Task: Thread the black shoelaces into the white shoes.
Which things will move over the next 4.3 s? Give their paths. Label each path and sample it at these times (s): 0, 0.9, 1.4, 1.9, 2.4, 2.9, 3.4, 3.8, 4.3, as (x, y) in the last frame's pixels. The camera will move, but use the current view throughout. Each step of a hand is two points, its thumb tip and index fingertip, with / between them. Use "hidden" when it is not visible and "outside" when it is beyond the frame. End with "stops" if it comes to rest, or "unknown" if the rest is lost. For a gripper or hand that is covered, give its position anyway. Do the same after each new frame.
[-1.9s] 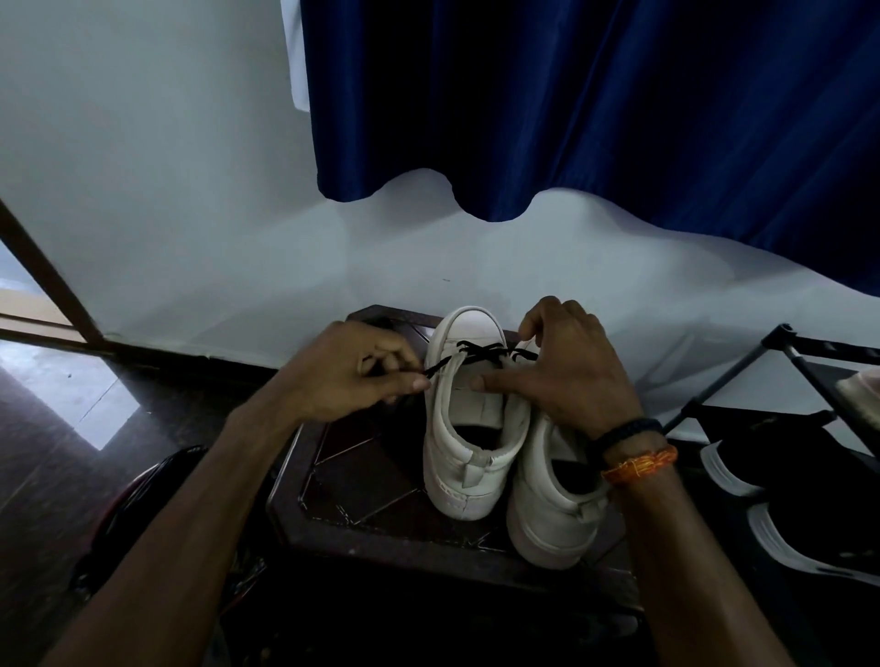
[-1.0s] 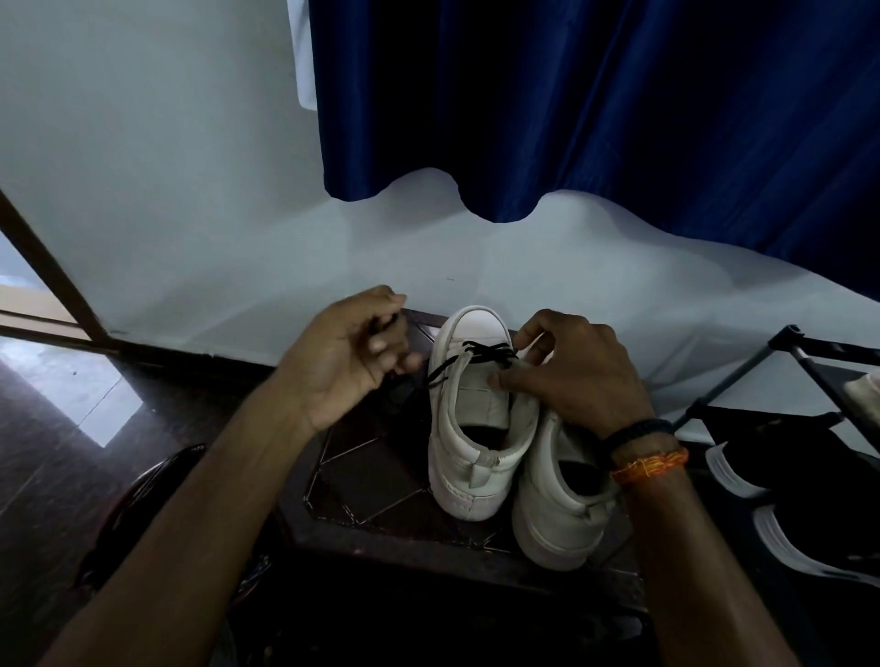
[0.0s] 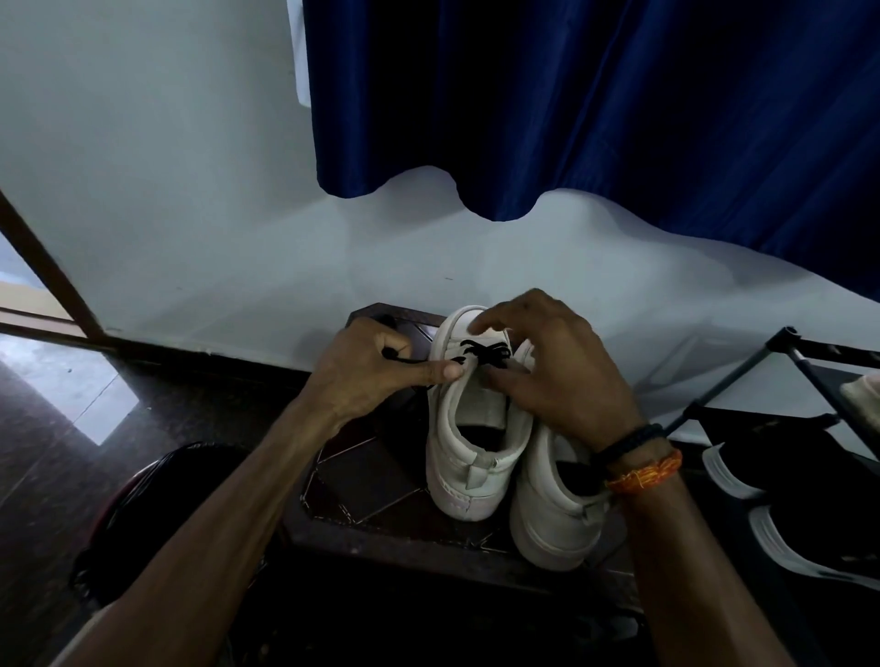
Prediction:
black shoelace: (480, 353) (475, 354) (475, 355) (469, 351) (481, 349) (493, 345) (523, 319) (497, 345) (485, 347)
left hand: (461, 370)/(385, 379) (416, 401)/(399, 390) (404, 369)/(397, 372) (419, 318)/(414, 333) (448, 322)/(445, 329) (416, 291)/(448, 302) (525, 341)/(535, 322) (466, 312)/(457, 326) (460, 286)/(458, 273)
right hand: (481, 375)/(473, 336) (495, 370)/(505, 352) (504, 373)/(510, 348) (499, 362)/(484, 326) (544, 302)/(530, 292) (613, 306)/(599, 294) (538, 327)/(523, 314) (602, 285)/(599, 271) (494, 330)/(492, 323)

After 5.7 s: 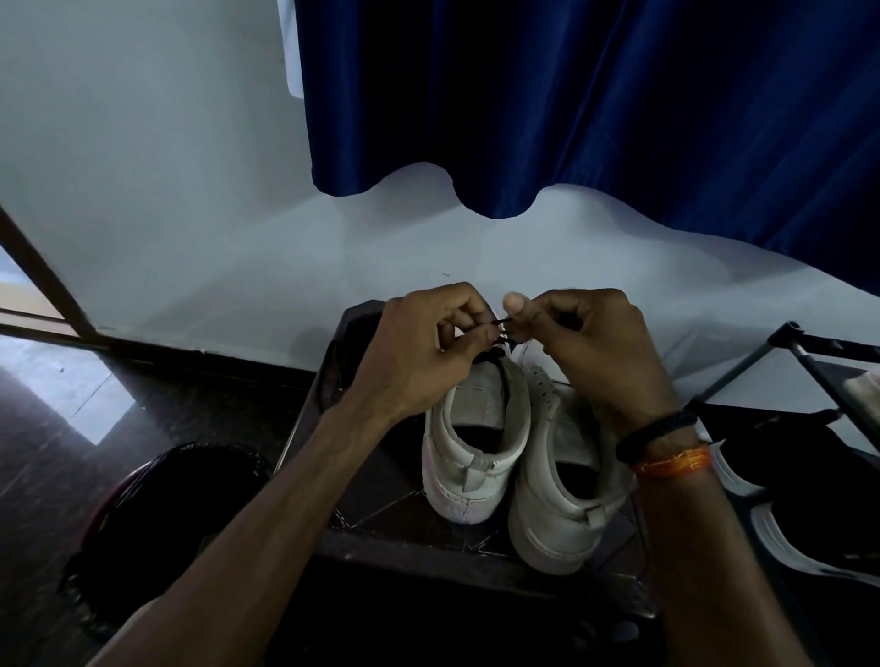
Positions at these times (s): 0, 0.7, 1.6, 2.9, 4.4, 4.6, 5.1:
black shoelace: (499, 334) (492, 345) (493, 346) (489, 352) stops
left hand: (492, 328)/(490, 331) (488, 364)/(498, 365) (502, 372)/(507, 375) (473, 374)/(466, 326) (462, 371)/(441, 371) stops
right hand: (509, 293)/(510, 327) (538, 368)/(522, 362) (538, 366)/(523, 367) (613, 300)/(609, 298) (628, 345)/(619, 352) (546, 368)/(530, 345) (544, 357)/(533, 364)

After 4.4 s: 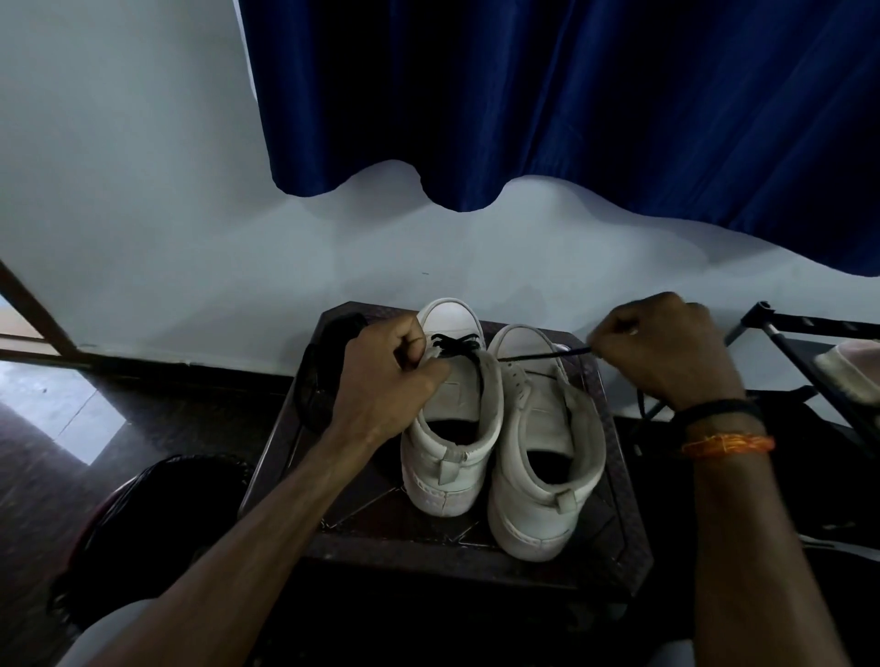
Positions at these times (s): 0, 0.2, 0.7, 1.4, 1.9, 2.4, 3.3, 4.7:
black shoelace: (463, 345) (459, 345) (459, 346) (463, 345) (450, 355) (458, 345) (446, 344) (436, 341)
left hand: (436, 366)/(413, 368) (438, 365)/(413, 368) (434, 362)/(411, 368) (444, 360)/(427, 355) (496, 350)/(498, 332) (443, 302)/(439, 312) (450, 368)/(430, 361) (417, 362)/(418, 363)
right hand: (598, 332)/(590, 340) (517, 359)/(500, 337) (515, 348)/(504, 355) (522, 292)/(524, 280) (491, 258)/(469, 247) (475, 323)/(466, 323) (447, 360)/(462, 346) (440, 355)/(443, 342)

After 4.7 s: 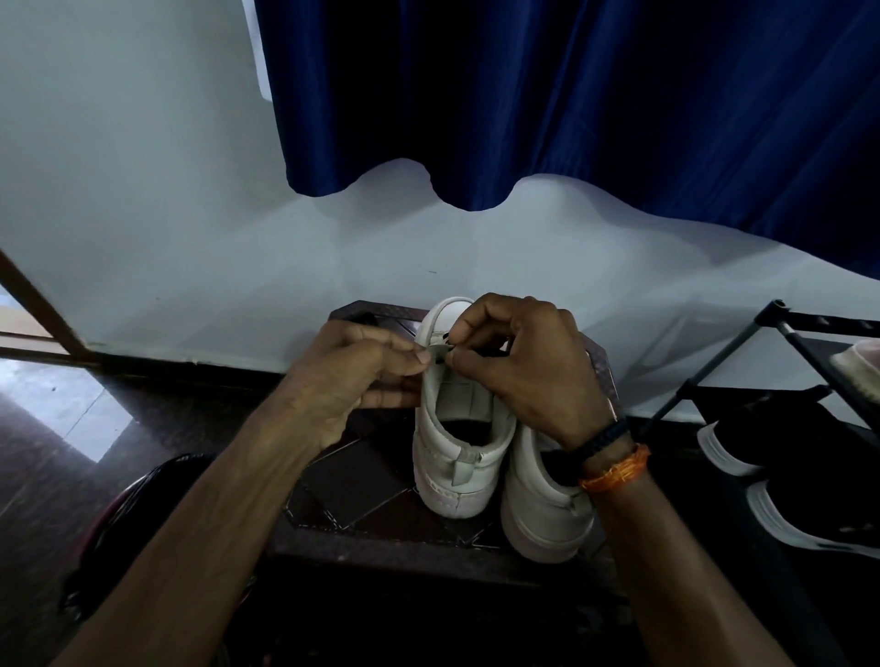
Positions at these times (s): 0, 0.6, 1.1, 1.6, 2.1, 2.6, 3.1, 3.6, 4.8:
white sneaker: (461, 414) (460, 414) (461, 414) (460, 414) (438, 403) (460, 418) stops
black shoelace: (448, 341) (445, 341) (448, 340) (445, 340) (442, 342) (423, 348) (421, 343) (423, 340) (412, 347)
left hand: (429, 363)/(430, 363) (430, 363)/(433, 361) (432, 364)/(433, 362) (427, 355)/(428, 360) (403, 327)/(411, 342) (399, 317)/(400, 321) (407, 326)/(411, 327) (410, 323)/(416, 327) (432, 357)/(426, 339)
right hand: (452, 355)/(456, 343) (455, 348)/(449, 335) (458, 360)/(457, 346) (452, 361)/(457, 343) (442, 366)/(448, 339) (487, 366)/(449, 338) (473, 364)/(439, 341) (470, 368)/(444, 347) (444, 337)/(437, 368)

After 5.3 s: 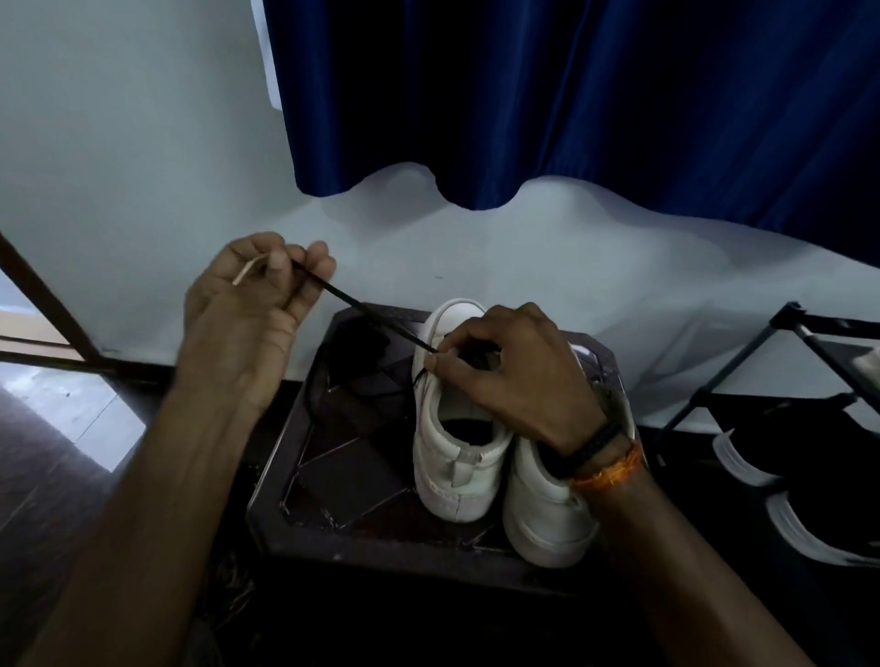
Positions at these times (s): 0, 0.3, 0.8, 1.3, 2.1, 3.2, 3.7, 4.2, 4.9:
black shoelace: (378, 318) (409, 368) (407, 320) (413, 371) (450, 357) (462, 351) stops
left hand: (292, 256)/(288, 248) (407, 322)/(409, 325) (344, 282)/(354, 286) (413, 324)/(395, 329) (420, 364)/(407, 377) (449, 398)/(355, 374) (393, 344)/(368, 416) (403, 378)/(406, 391) (375, 340)/(373, 345)
right hand: (428, 351)/(440, 353) (428, 350)/(442, 356) (431, 355)/(442, 349) (429, 358)/(442, 353) (448, 368)/(458, 344) (502, 372)/(512, 355) (482, 379)/(498, 347) (481, 380)/(490, 348) (486, 378)/(500, 353)

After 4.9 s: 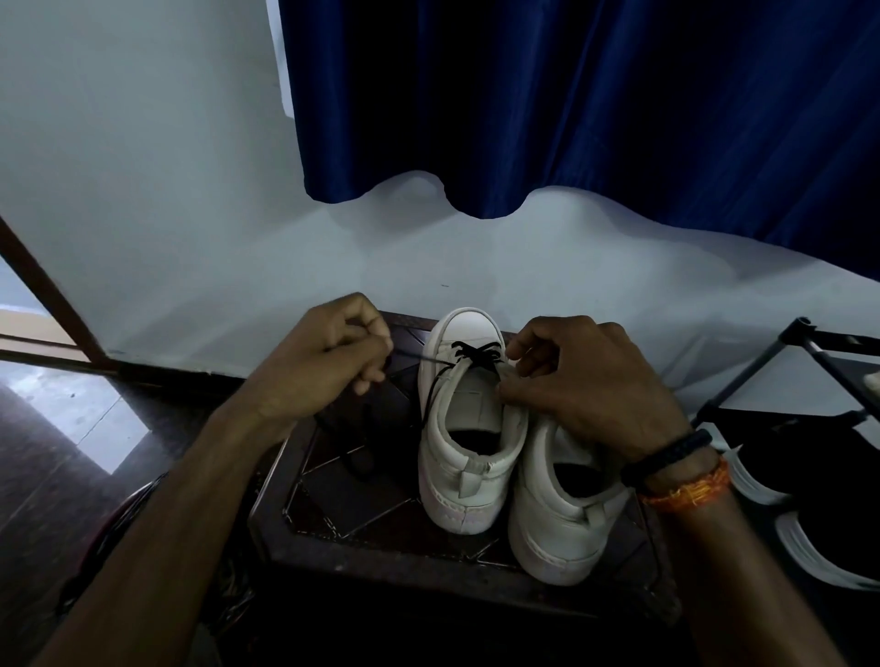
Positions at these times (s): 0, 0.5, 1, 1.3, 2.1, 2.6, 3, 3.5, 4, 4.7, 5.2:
white sneaker: (469, 424) (469, 425) (469, 425) (469, 425) (469, 425) (469, 425) (474, 433) (475, 437) (476, 440) (473, 432) (471, 428)
black shoelace: (470, 355) (445, 352) (460, 296) (463, 346) (467, 333) (482, 354) (490, 362) (495, 365) (494, 368) (465, 368) (463, 361)
left hand: (382, 345)/(380, 350) (391, 310)/(416, 286) (427, 309)/(439, 249) (393, 295)/(383, 302) (490, 344)/(487, 294) (472, 351)/(472, 351) (483, 388)/(491, 385) (485, 388)/(490, 389) (485, 387)/(488, 387) (501, 374)/(506, 375) (495, 371)/(499, 365)
right hand: (493, 386)/(507, 361) (482, 347)/(479, 339) (464, 335)/(465, 367) (519, 332)/(520, 348) (505, 333)/(487, 328) (504, 357)/(511, 362) (516, 367)/(515, 384) (521, 374)/(514, 382) (510, 369)/(507, 375) (522, 368)/(512, 371) (509, 375)/(490, 366)

